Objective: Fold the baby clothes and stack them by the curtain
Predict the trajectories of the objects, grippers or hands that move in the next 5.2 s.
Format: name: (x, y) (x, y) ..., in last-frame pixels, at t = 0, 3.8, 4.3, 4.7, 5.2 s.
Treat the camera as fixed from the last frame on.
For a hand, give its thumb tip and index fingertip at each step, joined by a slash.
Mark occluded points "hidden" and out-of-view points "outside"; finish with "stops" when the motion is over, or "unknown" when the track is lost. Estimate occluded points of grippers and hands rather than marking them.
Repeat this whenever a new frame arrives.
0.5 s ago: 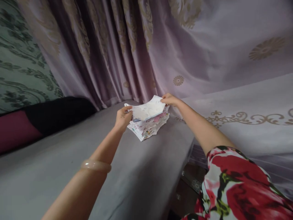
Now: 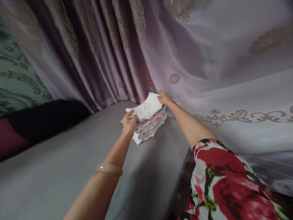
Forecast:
folded white baby garment with blue trim: (147, 108) hidden hidden (114, 124) (114, 124)
right hand: (158, 97)/(157, 96) (74, 190)/(70, 183) (73, 191)/(69, 183) (72, 188)/(65, 185) outside

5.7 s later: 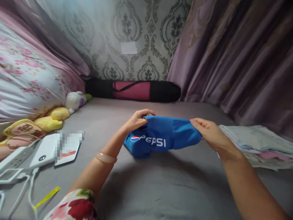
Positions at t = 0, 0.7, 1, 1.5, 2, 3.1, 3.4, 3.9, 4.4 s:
blue Pepsi T-shirt: (161, 134) (157, 146) (158, 144) (157, 141) (157, 141) (148, 102) (152, 106) (154, 114) (155, 107)
left hand: (152, 120)/(155, 117) (166, 134)/(165, 136) (158, 126)/(155, 131) (145, 123)/(145, 122) (145, 125)/(145, 124) (122, 65)/(123, 64) (128, 73)/(126, 73) (133, 85)/(133, 86) (127, 67)/(126, 72)
right hand: (191, 118)/(186, 123) (165, 133)/(162, 128) (166, 128)/(165, 130) (171, 122)/(172, 128) (172, 121)/(170, 125) (180, 70)/(176, 72) (182, 76)/(180, 75) (179, 88)/(176, 90) (188, 69)/(187, 76)

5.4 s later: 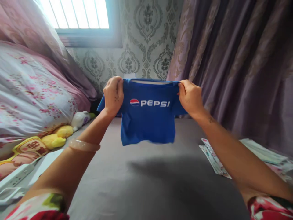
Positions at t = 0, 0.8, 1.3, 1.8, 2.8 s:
blue Pepsi T-shirt: (149, 111) (151, 114) (146, 127) (157, 165) (149, 162)
left hand: (128, 84)/(130, 86) (123, 88)/(125, 89) unknown
right hand: (174, 86)/(172, 91) (176, 89)/(172, 91) (241, 95)/(215, 78) (176, 119)/(176, 119) (156, 128)/(155, 127)

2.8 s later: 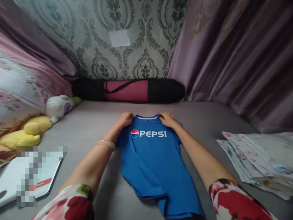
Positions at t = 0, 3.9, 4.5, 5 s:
blue Pepsi T-shirt: (152, 159) (154, 148) (154, 150) (147, 152)
left hand: (133, 117)/(134, 117) (130, 164)/(126, 157) (132, 169)/(127, 166) (109, 177)/(102, 174)
right hand: (161, 117)/(159, 115) (189, 201)/(181, 175) (187, 197)/(181, 179) (189, 201)/(181, 182)

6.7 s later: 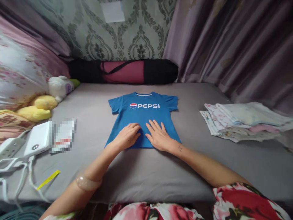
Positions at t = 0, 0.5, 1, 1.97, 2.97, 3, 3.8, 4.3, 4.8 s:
left hand: (141, 133)/(143, 130) (113, 144)/(108, 141) (112, 147)/(111, 139) (117, 145)/(110, 135) (105, 143)/(106, 135) (105, 144)/(106, 135) (105, 145)/(109, 142) (141, 134)/(141, 123) (110, 118)/(111, 121)
right hand: (147, 134)/(147, 124) (182, 142)/(178, 137) (178, 142)/(175, 141) (182, 140)/(178, 138) (185, 143)/(181, 142) (185, 143)/(180, 142) (185, 145)/(183, 147) (153, 125)/(154, 117) (169, 132)/(165, 126)

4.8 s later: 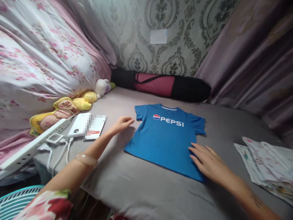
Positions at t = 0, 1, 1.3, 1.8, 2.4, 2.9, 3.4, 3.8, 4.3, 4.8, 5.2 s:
right hand: (191, 157)/(187, 147) (148, 118)/(150, 112) (141, 123)/(147, 116) (140, 123)/(144, 115) (141, 123)/(144, 115) (141, 123)/(144, 116) (135, 157)/(134, 143) (170, 147)/(170, 136) (191, 147)/(192, 140) (174, 118)/(176, 114) (175, 111)/(176, 108)

